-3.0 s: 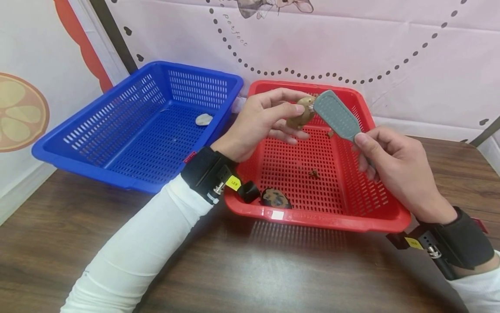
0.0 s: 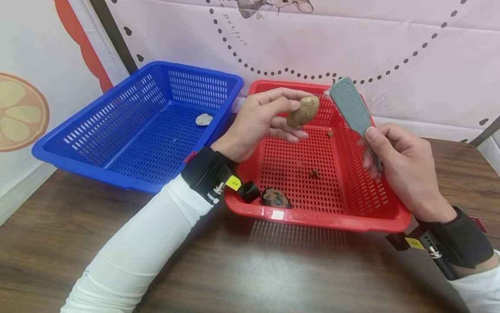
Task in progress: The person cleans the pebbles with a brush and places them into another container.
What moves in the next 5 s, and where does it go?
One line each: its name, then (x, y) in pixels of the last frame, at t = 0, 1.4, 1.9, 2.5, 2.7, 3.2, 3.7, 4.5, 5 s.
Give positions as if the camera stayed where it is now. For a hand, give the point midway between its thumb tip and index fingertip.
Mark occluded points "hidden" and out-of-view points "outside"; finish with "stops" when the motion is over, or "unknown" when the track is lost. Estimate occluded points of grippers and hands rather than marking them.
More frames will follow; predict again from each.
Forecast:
gray-green handled brush: (357, 116) (346, 122) (347, 122) (353, 117) (354, 117) (344, 124) (345, 123) (355, 116) (342, 125)

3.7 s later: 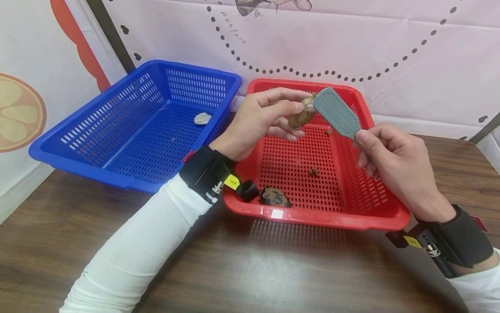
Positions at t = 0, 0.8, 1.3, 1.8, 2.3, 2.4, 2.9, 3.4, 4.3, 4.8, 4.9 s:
gray-green handled brush: (345, 121) (354, 114) (341, 123) (343, 122) (344, 121) stops

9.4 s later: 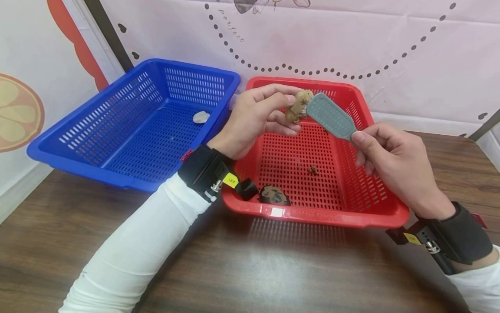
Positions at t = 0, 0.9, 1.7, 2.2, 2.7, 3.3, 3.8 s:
gray-green handled brush: (339, 123) (342, 120) (341, 121) (346, 117) (338, 123) (351, 112) (339, 121)
right hand: (342, 144) (345, 141) (345, 143) (347, 140) (342, 145) (350, 138) (343, 144)

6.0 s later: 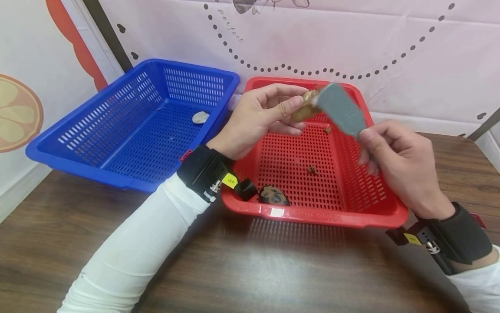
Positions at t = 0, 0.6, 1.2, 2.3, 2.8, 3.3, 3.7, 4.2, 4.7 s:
gray-green handled brush: (348, 117) (350, 115) (348, 116) (347, 117) (345, 117) (347, 117) (350, 114) (357, 109) (349, 115)
left hand: (291, 98) (288, 96) (287, 92) (295, 102) (303, 112) (301, 111) (300, 110) (297, 106) (296, 104)

